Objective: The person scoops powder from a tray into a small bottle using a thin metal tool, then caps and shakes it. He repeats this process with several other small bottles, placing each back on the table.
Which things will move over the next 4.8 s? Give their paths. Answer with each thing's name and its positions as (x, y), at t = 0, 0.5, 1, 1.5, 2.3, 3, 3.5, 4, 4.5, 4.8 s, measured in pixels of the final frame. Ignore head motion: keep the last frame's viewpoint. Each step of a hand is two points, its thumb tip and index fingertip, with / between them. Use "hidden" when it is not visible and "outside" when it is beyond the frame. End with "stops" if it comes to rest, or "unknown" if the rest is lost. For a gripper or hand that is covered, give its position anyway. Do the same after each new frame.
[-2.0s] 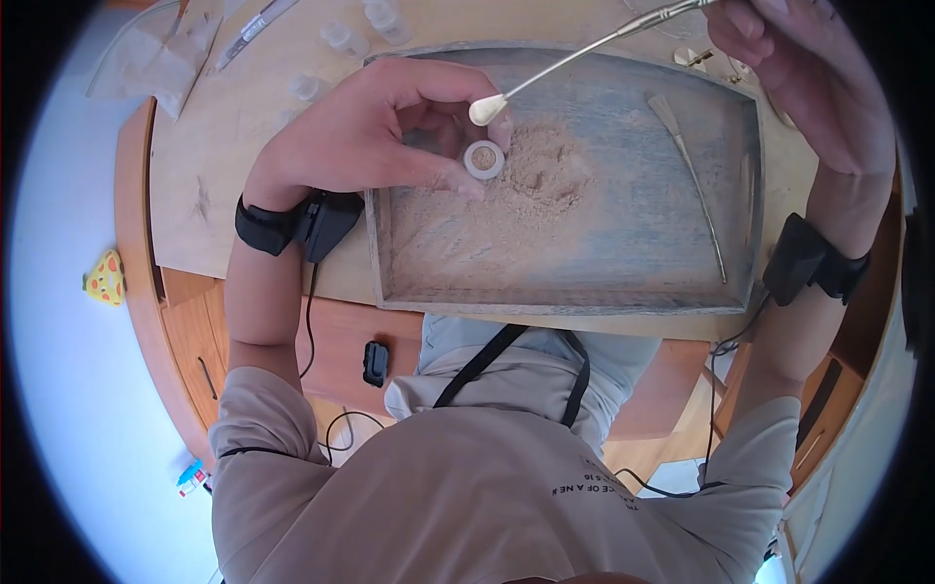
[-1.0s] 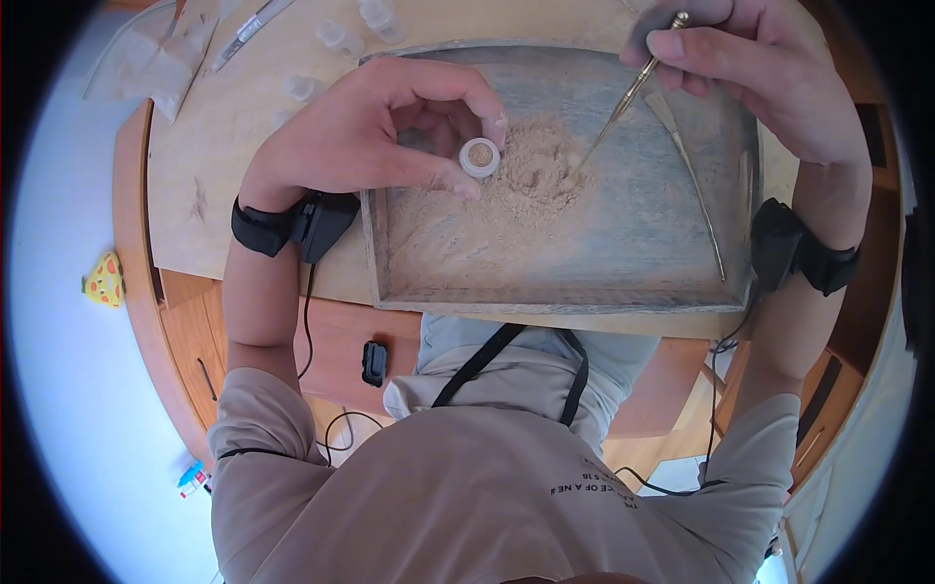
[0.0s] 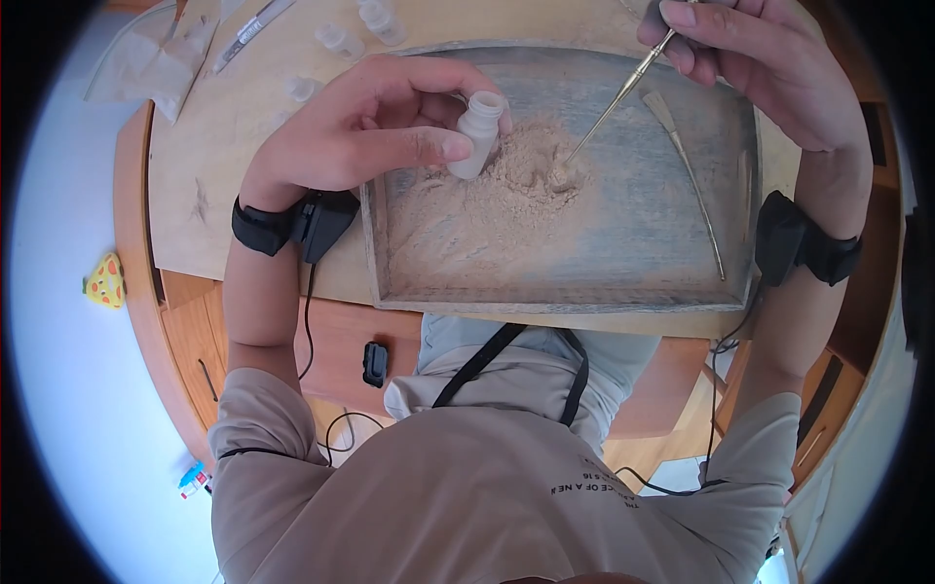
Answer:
long thin brass spoon: (625, 88) (622, 85) (620, 86) (628, 76) (602, 47) (599, 48) (585, 32) (608, 53) (617, 34) (621, 66)
small frosted bottle: (475, 137) (477, 142) (480, 148) (487, 153) (487, 155) (485, 155) (476, 153) stops
left hand: (456, 155)/(502, 113) (464, 169)/(500, 127) (459, 187)/(495, 131) (451, 207)/(485, 140) (456, 208)/(485, 148) (457, 204)/(486, 147) (458, 194)/(488, 137) (459, 195)/(483, 140) (457, 192)/(485, 137) (461, 196)/(490, 138)
right hand: (665, 8)/(643, 27) (665, 21)/(641, 34) (661, 26)/(635, 34) outside/(663, 6) outside outside outside/(697, 0) outside/(702, 6) outside outside/(698, 4)

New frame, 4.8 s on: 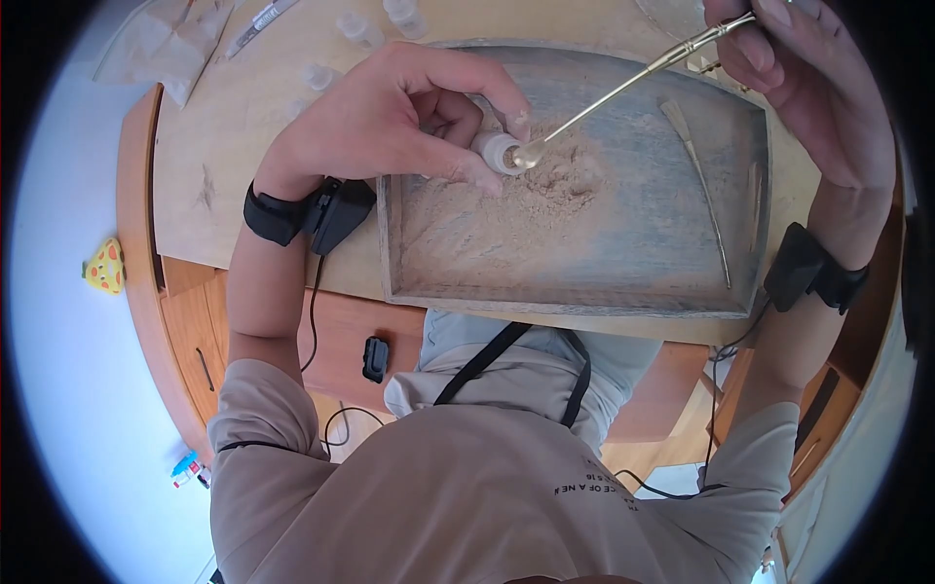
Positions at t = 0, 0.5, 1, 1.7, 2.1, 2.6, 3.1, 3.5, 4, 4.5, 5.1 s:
long thin brass spoon: (643, 73) (644, 70) (646, 68) hidden hidden hidden hidden hidden hidden hidden (741, 227)
small frosted bottle: (500, 152) (502, 153) (503, 153) (505, 150) (506, 148) (504, 148) (506, 151) (504, 150) (504, 151) (499, 154) (531, 103)
left hand: (482, 191)/(515, 135) (483, 195)/(514, 136) (478, 194)/(510, 135) (476, 193)/(507, 134) (480, 194)/(508, 134) (487, 195)/(517, 129) (480, 199)/(513, 131) (481, 197)/(513, 132) (480, 197)/(512, 132) (470, 194)/(511, 135) (479, 137)/(531, 96)

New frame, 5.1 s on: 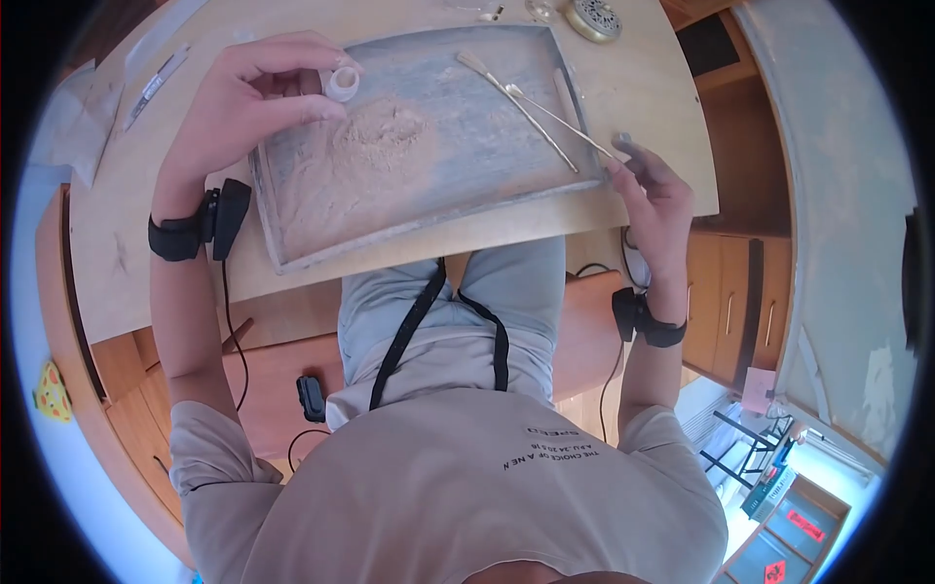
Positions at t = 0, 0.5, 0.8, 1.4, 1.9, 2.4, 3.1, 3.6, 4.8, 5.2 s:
long thin brass spoon: (564, 124) (530, 107) stops
small frosted bottle: (340, 82) (350, 78) (326, 77) (338, 105) (335, 112) (334, 121) (327, 126) (330, 132) (196, 157) (152, 201)
small silver screw cap: hidden hidden hidden (625, 152) (418, 129) (367, 118) (346, 126) (352, 133) (201, 146) (156, 189)
left hand: (311, 118)/(339, 76) (318, 110)/(344, 72) (307, 118)/(329, 71) (322, 133)/(350, 95) (338, 141)/(358, 99) (343, 149)/(358, 107) (346, 150)/(358, 111) (345, 152)/(355, 118) (224, 170)/(222, 130) (177, 188)/(168, 179)
right hand: (612, 165)/(614, 145) (639, 194)/(651, 170) (612, 199)/(619, 165) (617, 168)/(629, 133) (439, 156)/(440, 96) (395, 139)/(389, 94) (362, 140)/(394, 107) (370, 149)/(399, 128) (480, 178)/(498, 175) (614, 256)/(618, 230)

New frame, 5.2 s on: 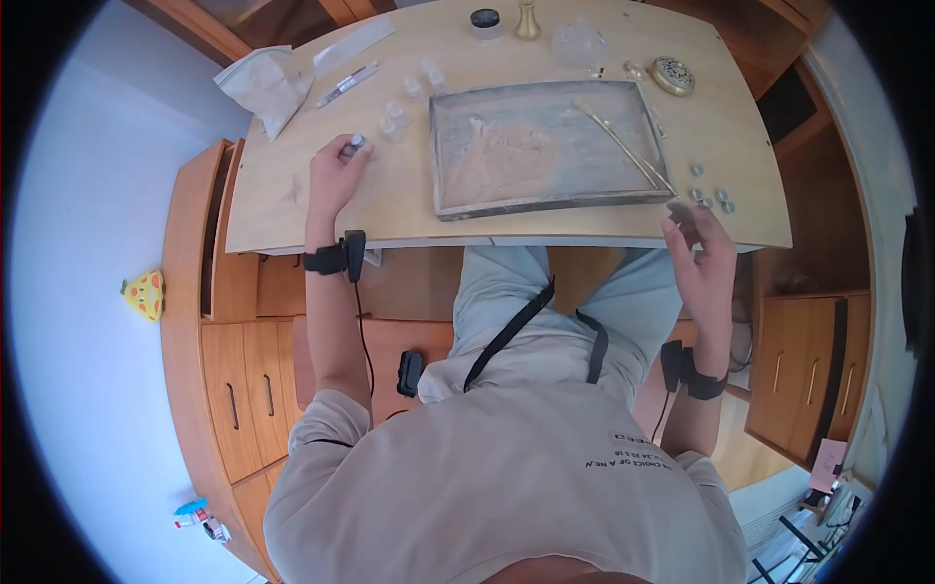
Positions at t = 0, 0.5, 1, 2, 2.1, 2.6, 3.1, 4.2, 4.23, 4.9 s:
long thin brass spoon: (640, 158) (640, 158) (629, 162) (642, 161) (641, 160) (639, 156) (636, 174) (622, 173) (622, 173) (602, 173)
small frosted bottle: (351, 149) hidden hidden (372, 145) stops
small frosted bottle: (390, 128) (391, 127) (436, 126) (412, 136) (412, 134) (415, 136) (457, 143) (500, 151) stops
left hand: (370, 148)/(362, 143) (398, 137)/(383, 122) (435, 132)/(429, 120) (401, 146)/(414, 121) (402, 146)/(412, 119) (412, 149)/(416, 124) (461, 160)/(452, 125) (494, 165)/(491, 138) stops
right hand: (670, 224)/(673, 206) (685, 213)/(692, 198) (654, 170)/(662, 167) (647, 118)/(636, 119) (644, 117)/(632, 121) (640, 110)/(625, 115) (638, 127)/(626, 131) (630, 122)/(614, 125) (632, 122)/(616, 125) (603, 118)/(590, 120)

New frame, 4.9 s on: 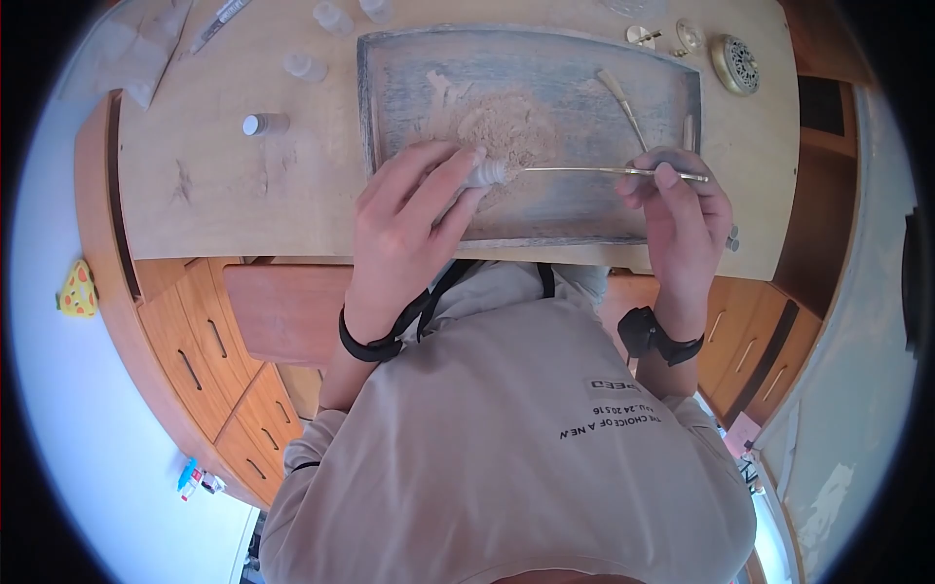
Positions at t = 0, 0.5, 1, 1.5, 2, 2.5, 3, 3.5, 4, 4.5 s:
long thin brass spoon: (608, 169) (647, 181) (607, 166) (615, 170) (612, 185) (600, 159) (616, 164) (593, 189) (612, 174) (623, 173)
small frosted bottle: (482, 172) (460, 167) (476, 174) (481, 175) (476, 167) (479, 170) (482, 172) (479, 173) (442, 172) (480, 171)
left hand: (471, 187)/(472, 153) (460, 179)/(449, 142) (465, 186)/(465, 151) (467, 191)/(474, 156) (469, 187)/(468, 149) (468, 187)/(467, 152) (469, 190)/(470, 154) (470, 190)/(471, 154) (457, 178)/(436, 148) (464, 184)/(468, 151)
right hand: (663, 173)/(639, 160) (693, 218)/(675, 194) (665, 170)/(639, 157) (687, 174)/(657, 160) (674, 208)/(652, 184) (654, 161)/(627, 150) (685, 170)/(657, 154) (639, 213)/(619, 189) (651, 178)/(631, 168) (689, 184)/(667, 164)

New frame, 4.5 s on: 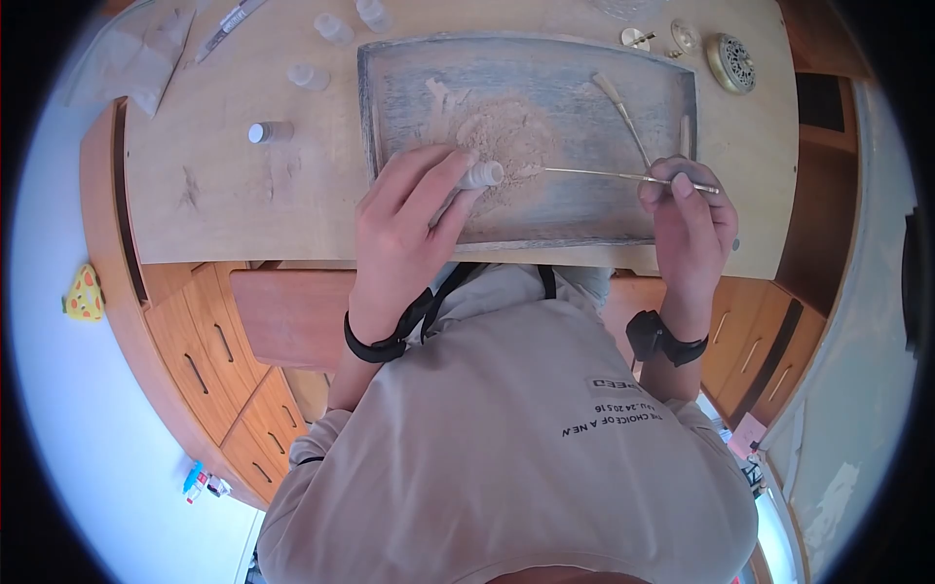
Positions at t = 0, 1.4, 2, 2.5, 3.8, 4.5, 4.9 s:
long thin brass spoon: (619, 175) (605, 208) (598, 165) (614, 175) (611, 171) (584, 204) (612, 145)
small frosted bottle: (479, 175) (469, 174) (473, 179) (480, 177) (479, 176) (477, 172) (454, 172)
left hand: (464, 188)/(467, 156) (462, 188)/(458, 154) (463, 191)/(460, 157) (463, 192)/(468, 158) (460, 189)/(464, 157) (459, 188)/(462, 154) (462, 180)/(446, 144)
right hand: (685, 184)/(662, 165) (649, 236)/(628, 211) (648, 171)/(623, 160) (678, 180)/(648, 164) (672, 172)/(645, 160) (631, 219)/(604, 197) (651, 160)/(628, 146)

